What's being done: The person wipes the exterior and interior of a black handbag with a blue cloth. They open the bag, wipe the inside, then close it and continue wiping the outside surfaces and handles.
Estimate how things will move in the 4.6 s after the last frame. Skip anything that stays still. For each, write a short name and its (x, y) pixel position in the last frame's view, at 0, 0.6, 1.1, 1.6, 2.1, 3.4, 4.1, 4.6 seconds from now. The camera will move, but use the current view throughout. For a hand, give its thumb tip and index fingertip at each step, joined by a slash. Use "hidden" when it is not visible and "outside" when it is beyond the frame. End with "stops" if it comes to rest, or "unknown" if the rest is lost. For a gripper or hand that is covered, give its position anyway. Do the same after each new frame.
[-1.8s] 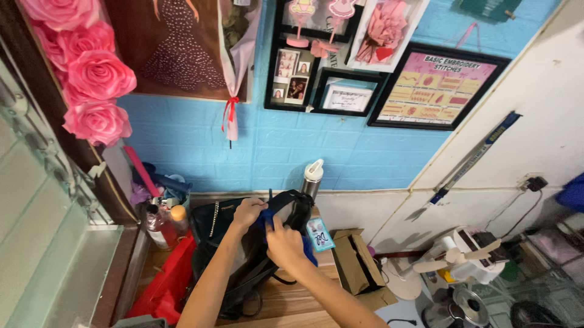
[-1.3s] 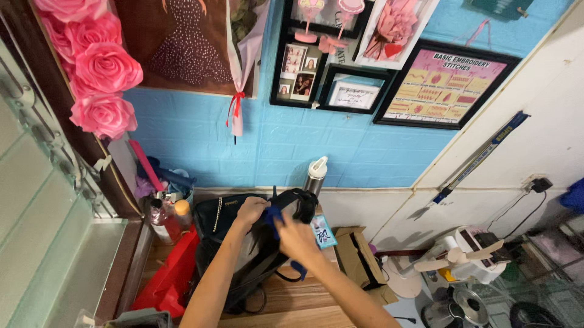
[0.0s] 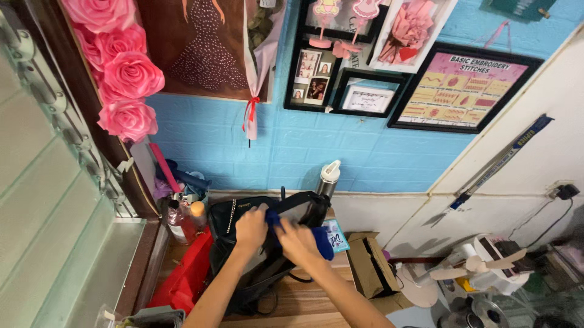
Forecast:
blue cloth: (297, 230) (293, 217) (300, 209) (297, 217) (296, 219) (277, 252) (281, 225) (279, 227)
left hand: (266, 220)/(266, 210) (271, 212)/(268, 215) (270, 212)/(267, 212) (271, 214)/(269, 221) (274, 211)/(267, 224) (255, 225)/(254, 233) (249, 231)/(251, 232) (247, 229)/(251, 235)
right hand: (290, 238)/(283, 223) (301, 236)/(295, 218) (304, 226)/(303, 214) (298, 239)/(297, 216) (298, 240)/(295, 218) (271, 263)/(258, 243) (283, 239)/(276, 216) (285, 243)/(275, 222)

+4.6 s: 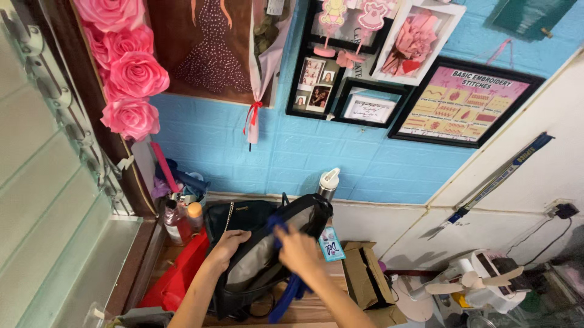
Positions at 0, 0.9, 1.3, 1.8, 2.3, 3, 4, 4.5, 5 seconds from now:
black leather tote handbag: (267, 253) (267, 247) (270, 244) (271, 243) (271, 240) (262, 258) (262, 249) (259, 245) (265, 233)
blue cloth: (281, 232) (268, 256) (265, 266) (267, 264) (277, 255) (294, 250) (302, 265) (295, 272) (298, 255)
left hand: (248, 234)/(252, 239) (244, 232)/(247, 237) (243, 231)/(245, 238) (243, 232)/(246, 238) (243, 231)/(244, 237) (239, 236)/(240, 242) (286, 258)/(274, 246) (285, 265)/(288, 256) (243, 239)/(248, 234)
right hand: (286, 249)/(277, 227) (269, 267)/(254, 249) (255, 279)/(239, 266) (258, 278)/(241, 265) (270, 266)/(255, 251) (293, 238)/(288, 225) (310, 233)/(314, 226) (299, 230)/(312, 222) (301, 222)/(304, 218)

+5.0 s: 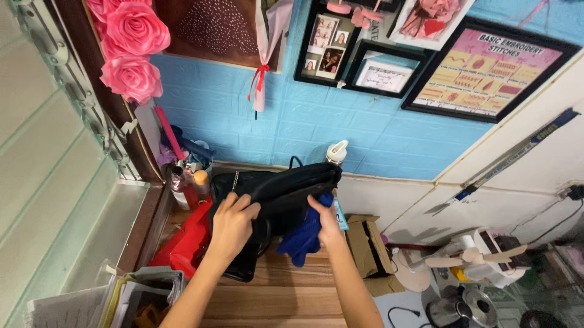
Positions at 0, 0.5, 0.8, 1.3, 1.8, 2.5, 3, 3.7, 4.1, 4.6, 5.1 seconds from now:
black leather tote handbag: (272, 210) (276, 214) (275, 214) (269, 216) (271, 216) (274, 214) (277, 217) (275, 218) (270, 225) (271, 221) (267, 214)
blue cloth: (304, 233) (284, 234) (327, 216) (319, 226) (306, 225) (303, 220) (265, 245) (246, 252) (325, 209) (304, 230) (324, 203)
left hand: (249, 216)/(255, 212) (254, 227)/(257, 220) (249, 224)/(252, 220) (234, 223)/(238, 219) (233, 218)/(235, 214) (252, 207)/(248, 202) (250, 207)/(248, 203) (243, 207)/(247, 202) (242, 208)/(247, 203) (240, 205)/(243, 200) (244, 216)/(248, 210)
right hand: (309, 200)/(313, 196) (281, 235)/(277, 207) (310, 215)/(320, 192) (315, 209)/(331, 186) (304, 221)/(313, 196) (304, 232)/(303, 204) (270, 252)/(261, 224) (250, 262)/(239, 233) (322, 222)/(325, 198) (307, 229)/(307, 202) (328, 181)/(333, 166)

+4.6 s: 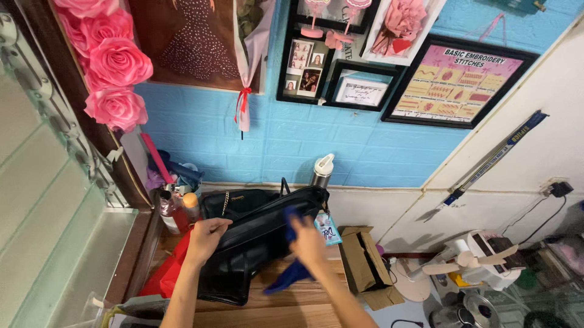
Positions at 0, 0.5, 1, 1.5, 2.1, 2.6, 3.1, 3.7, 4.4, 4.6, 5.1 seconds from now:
black leather tote handbag: (258, 239) (253, 232) (261, 218) (268, 228) (265, 237) (261, 242) (259, 244) (250, 243) (273, 252) (264, 254) (261, 262)
blue cloth: (292, 244) (309, 215) (299, 184) (281, 225) (276, 265) (271, 266) (285, 266) (296, 259) (251, 286) (268, 276) (273, 255)
left hand: (226, 225)/(229, 220) (229, 236)/(233, 229) (271, 216)/(275, 201) (260, 219)/(266, 208) (251, 233)/(255, 221) (238, 239)/(240, 228) (238, 247)/(238, 235) (221, 240)/(217, 230) (253, 229)/(260, 239) (239, 240)/(247, 250) (248, 246)/(246, 249)
right hand: (295, 243)/(293, 217) (311, 193)/(314, 179) (295, 168)/(292, 150) (273, 247)/(277, 218) (265, 288)/(267, 254) (273, 281)/(270, 253) (274, 264)/(276, 238) (292, 257)/(293, 230) (251, 302)/(249, 272) (257, 284)/(266, 252) (258, 264)/(270, 238)

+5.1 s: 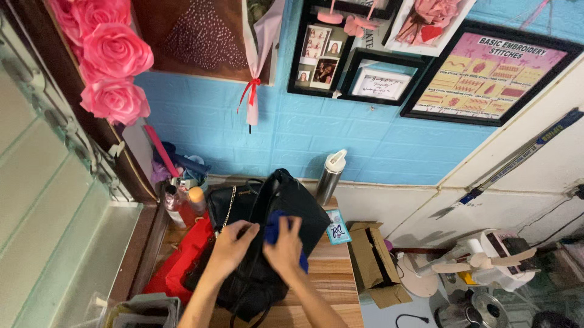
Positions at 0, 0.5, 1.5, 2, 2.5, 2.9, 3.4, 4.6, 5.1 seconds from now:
black leather tote handbag: (269, 241) (269, 238) (267, 249) (268, 251) (267, 257) (264, 246) (267, 251) (252, 248) (238, 234)
blue cloth: (281, 235) (303, 246) (312, 265) (312, 261) (296, 240) (304, 217) (304, 226) (292, 285) (277, 284)
left hand: (256, 225)/(255, 228) (241, 222)/(240, 232) (235, 231)/(229, 238) (248, 224)/(239, 211) (270, 225)/(266, 217) (258, 225)/(250, 214) (257, 250)/(252, 224) (224, 219)/(227, 199) (210, 193)/(212, 177)
right hand: (265, 243)/(278, 219) (297, 236)/(307, 214) (310, 238)/(327, 218) (312, 241)/(324, 225) (287, 249)/(289, 227) (294, 222)/(295, 204) (282, 215)/(286, 198) (286, 254)/(282, 251) (286, 249)/(283, 247)

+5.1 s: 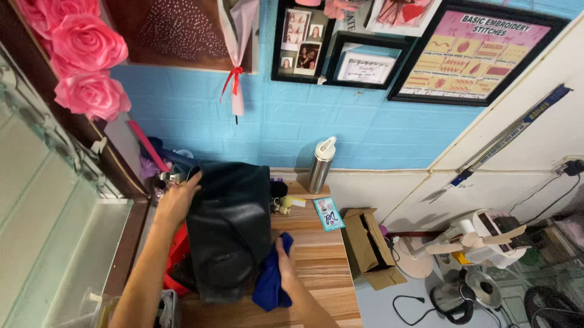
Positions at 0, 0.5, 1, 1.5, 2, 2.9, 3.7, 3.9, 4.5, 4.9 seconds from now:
black leather tote handbag: (230, 228) (224, 222) (232, 217) (245, 219) (250, 219) (249, 221) (248, 235) stops
blue cloth: (272, 275) (258, 267) (269, 254) (303, 235) (304, 274) (289, 259) (302, 264) (296, 267) (289, 276) (302, 260)
left hand: (198, 187)/(199, 171) (219, 225)/(190, 199) (221, 211)/(213, 201) (224, 196)/(223, 182) (224, 208)/(223, 180) (231, 227)/(218, 229) (276, 264)/(262, 229) (279, 265)/(263, 230) (275, 266)/(261, 231) (274, 264)/(261, 232)
right hand: (279, 240)/(277, 239) (243, 254)/(263, 223) (252, 242)/(277, 212) (292, 233)/(296, 212) (294, 258)/(305, 234) (273, 257)/(265, 242) (292, 261)/(285, 251) (286, 260)/(278, 247) (282, 271)/(277, 259) (292, 239)/(292, 227)

